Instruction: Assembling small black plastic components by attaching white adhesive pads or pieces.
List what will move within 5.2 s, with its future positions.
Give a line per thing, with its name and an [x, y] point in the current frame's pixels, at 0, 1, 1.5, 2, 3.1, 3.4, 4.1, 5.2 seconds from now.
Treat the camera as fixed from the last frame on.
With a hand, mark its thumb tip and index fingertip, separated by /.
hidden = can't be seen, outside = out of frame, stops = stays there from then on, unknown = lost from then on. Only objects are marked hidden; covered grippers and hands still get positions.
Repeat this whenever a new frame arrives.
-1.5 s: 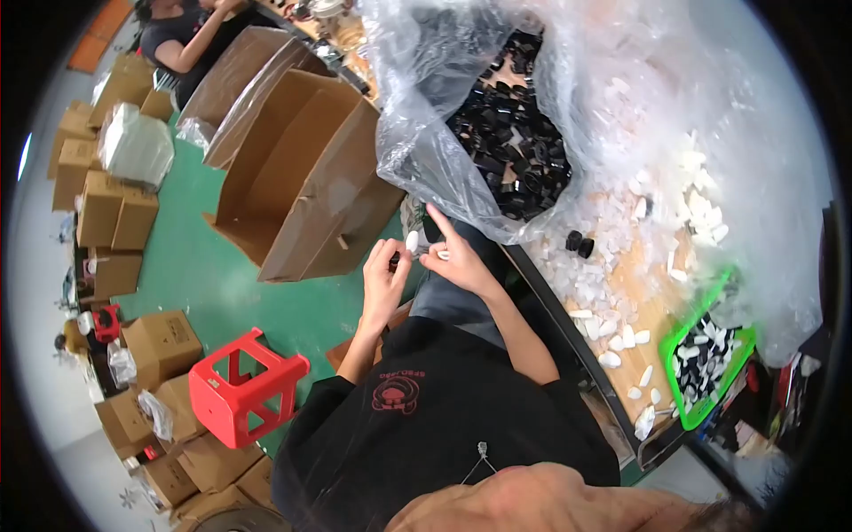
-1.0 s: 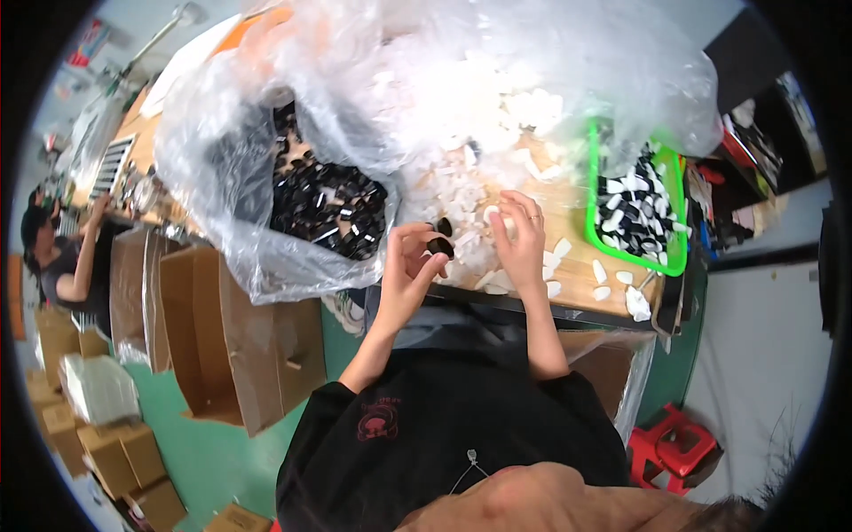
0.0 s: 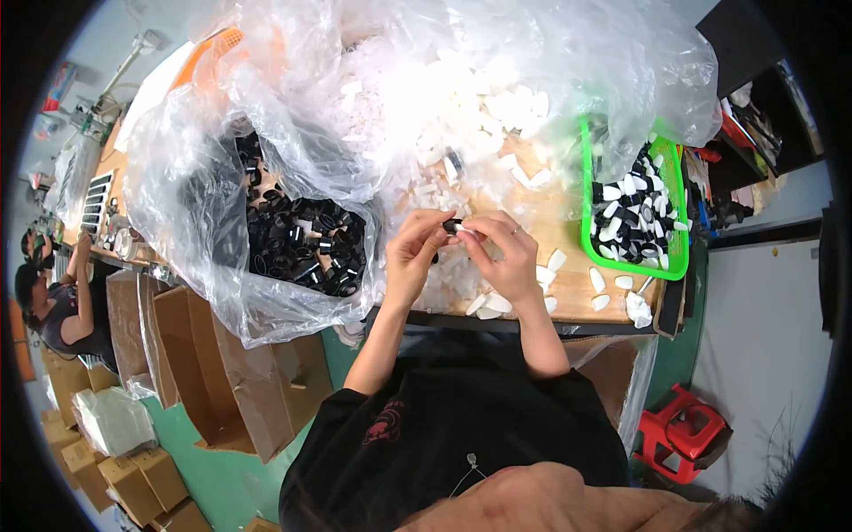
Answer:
black oval plastic cap: [451, 226] [449, 227] [453, 230] [459, 264] [461, 280] [435, 278] [444, 260] [458, 269]
white tapered plastic piece: [461, 227] [459, 226] [439, 234] [437, 274] [445, 286] [435, 279] [444, 260] [431, 286]
left hand: [445, 233]/[452, 212] [443, 231]/[451, 212] [433, 236]/[429, 222] [425, 278]/[426, 280] [452, 286]/[456, 273] [434, 293]/[434, 276] [444, 275]/[441, 246] [462, 280]/[463, 257]
right hand: [463, 235]/[467, 225] [458, 235]/[464, 218] [450, 246]/[470, 225] [458, 282]/[463, 263] [469, 292]/[472, 280] [480, 266]/[474, 265] [454, 258]/[449, 251] [467, 281]/[468, 271]

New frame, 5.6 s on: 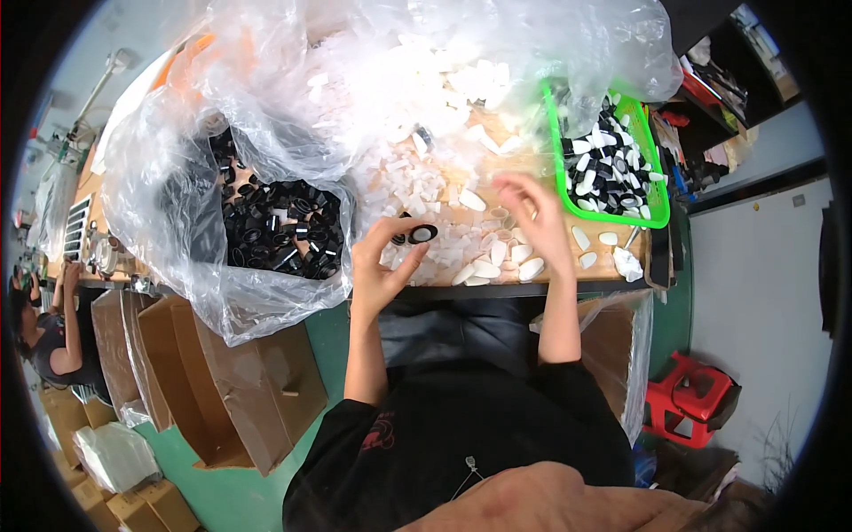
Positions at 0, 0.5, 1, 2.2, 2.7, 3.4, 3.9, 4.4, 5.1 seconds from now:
black oval plastic cap: [422, 234] [399, 217] [390, 217] [332, 229] [324, 234] [433, 236] [451, 247] [449, 255] [448, 261]
white tapered plastic piece: [422, 234] [397, 218] [390, 217] [346, 234] [340, 238] [433, 236] hidden hidden hidden
black oval plastic cap: [398, 238] [398, 238] [398, 238] [392, 230] [431, 211] stops
black oval plastic cap: [406, 219] [406, 219] [406, 219] [404, 225] [445, 201] stops
left hand: [424, 247]/[418, 224] [400, 228]/[392, 209] [395, 226]/[384, 208] [331, 235]/[324, 218] [321, 243]/[315, 226] [429, 247]/[426, 222] [446, 256]/[447, 239] [438, 258]/[441, 249] [433, 262]/[440, 255]
right hand: [500, 199]/[492, 184] [482, 130]/[475, 126] [411, 147]/[400, 143] [405, 247]/[390, 240] [393, 286]/[383, 272] [489, 235]/[488, 228] [457, 257]/[455, 244] [447, 260]/[444, 245] [447, 265]/[447, 250]

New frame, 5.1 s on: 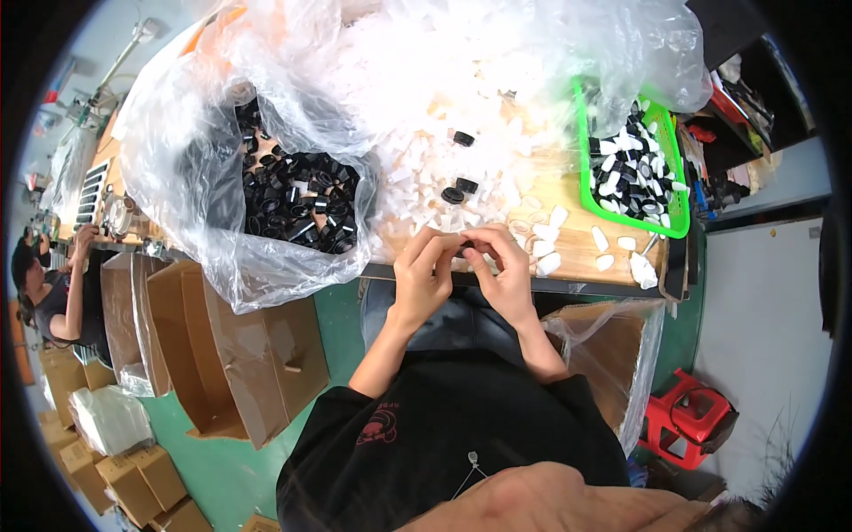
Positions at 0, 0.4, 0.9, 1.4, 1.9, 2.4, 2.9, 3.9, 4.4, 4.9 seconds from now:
black oval plastic cap: [466, 246] [597, 193] hidden hidden hidden hidden hidden hidden hidden hidden
black oval plastic cap: [453, 196] [453, 196] [453, 196] [456, 200] [449, 205] [466, 215] [465, 219] [470, 226] [484, 212] [461, 235]
white tapered plastic piece: hidden hidden hidden hidden [508, 185] [480, 212] [475, 217] [456, 230] [466, 222] [445, 242]
left hand: [451, 247]/[459, 239] [339, 208]/[342, 191] [444, 214]/[455, 194] [450, 210]/[455, 199] [441, 213]/[443, 193] [458, 224]/[459, 204] [455, 224]/[460, 204] [456, 234]/[454, 232] [463, 229]/[465, 224] [463, 245]/[462, 228]
right hand: [465, 251]/[467, 236] [595, 206]/[601, 190] [538, 189]/[535, 185] [547, 195]/[542, 194] [511, 197]/[510, 177] [486, 220]/[491, 209] [478, 225]/[483, 214] [465, 242]/[479, 228] [481, 226]/[484, 219] [472, 242]/[475, 233]

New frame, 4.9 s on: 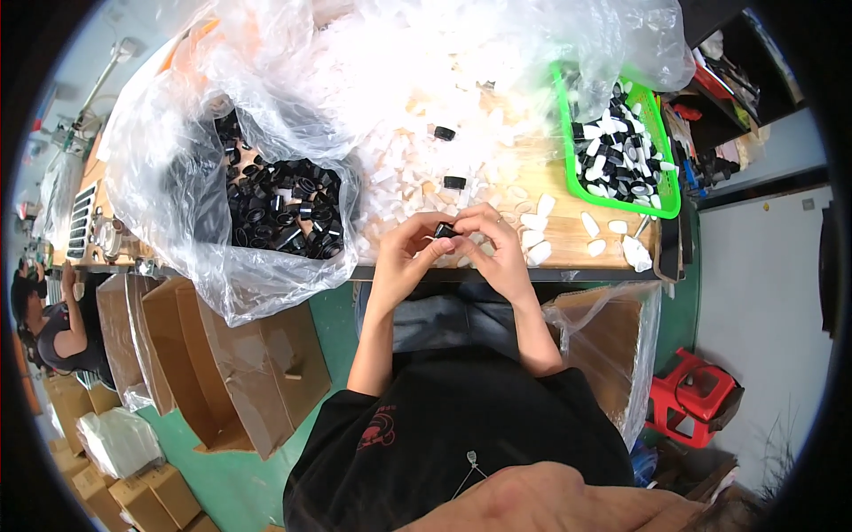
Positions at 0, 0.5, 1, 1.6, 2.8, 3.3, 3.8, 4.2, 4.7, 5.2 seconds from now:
white tapered plastic piece: [431, 239] [411, 237] [413, 236] [426, 245] hidden hidden hidden hidden hidden hidden
black oval plastic cap: hidden hidden hidden hidden hidden hidden hidden [361, 205] [421, 204] [432, 214]
white tapered plastic piece: hidden hidden hidden hidden hidden hidden hidden hidden [459, 187] [440, 216]
left hand: [449, 241]/[447, 224] [437, 232]/[432, 209] [438, 230]/[432, 210] [447, 237]/[445, 213] [446, 230]/[444, 209] [441, 230]/[441, 219] [321, 218]/[322, 199] [367, 216]/[354, 192] [418, 215]/[417, 187] [424, 219]/[429, 191]
right hand: [458, 237]/[461, 228] [521, 191]/[522, 185] [481, 200]/[471, 191] [462, 230]/[470, 222] [470, 227]/[467, 218] [446, 231]/[450, 217] [608, 152]/[622, 132] [475, 172]/[467, 159] [470, 190]/[473, 177] [454, 219]/[452, 210]

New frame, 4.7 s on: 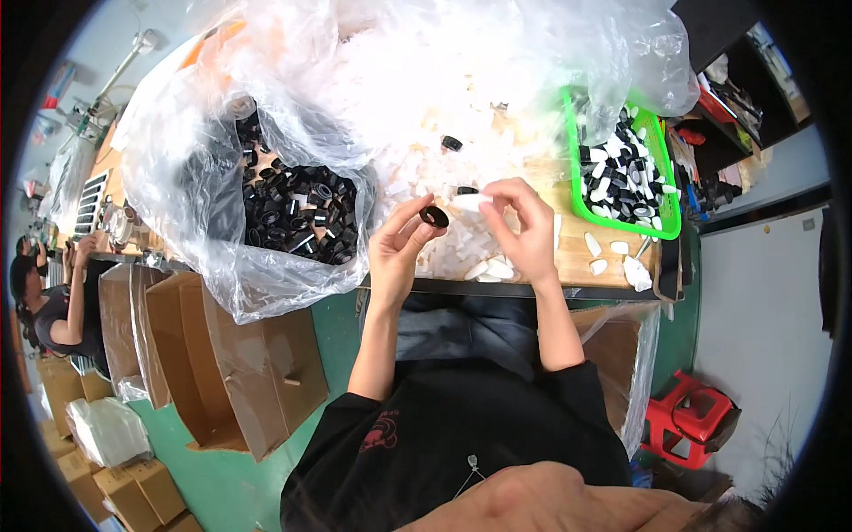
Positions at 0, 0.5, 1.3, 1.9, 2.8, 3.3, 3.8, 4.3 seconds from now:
black oval plastic cap: [434, 217] [444, 226] [452, 232] [459, 228] [455, 236] [443, 245] [443, 236] [451, 241]
white tapered plastic piece: [471, 202] [453, 228] [454, 232] [440, 233] [455, 236] [443, 245] [421, 249] [423, 259]
left hand: [430, 227]/[431, 200] [436, 230]/[443, 204] [441, 236]/[441, 224] [437, 236]/[444, 238] [440, 239]/[447, 220] [438, 253]/[441, 230] [442, 250]/[440, 227] [451, 254]/[448, 230]
right hand: [481, 205]/[485, 193] [465, 232]/[465, 222] [450, 245]/[462, 232] [461, 241]/[461, 228] [455, 246]/[468, 232] [461, 250]/[469, 235] [495, 217]/[488, 204] [469, 251]/[464, 240]

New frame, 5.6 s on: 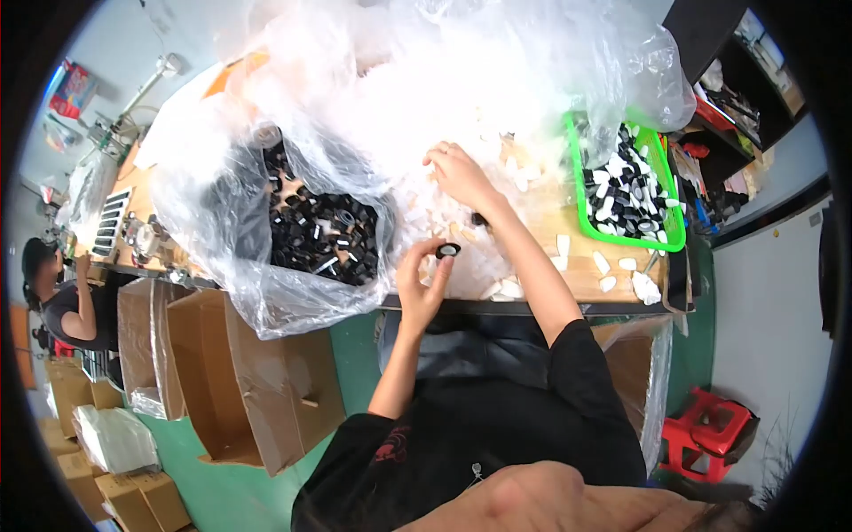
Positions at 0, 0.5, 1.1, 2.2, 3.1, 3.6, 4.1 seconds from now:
black oval plastic cap: [449, 250] [446, 250] [439, 261] [452, 253] [478, 258] [482, 269] hidden
left hand: [448, 259]/[440, 245] [446, 260]/[438, 245] [442, 266]/[433, 253] [449, 262]/[442, 246] [468, 265]/[469, 251] [468, 271]/[472, 259] [362, 239]/[355, 228]
right hand: [436, 166]/[430, 163] [451, 216]/[449, 213] [373, 135]/[378, 122] [496, 224]/[502, 219] [476, 268]/[474, 244] [475, 273]/[478, 261] [628, 187]/[639, 165]

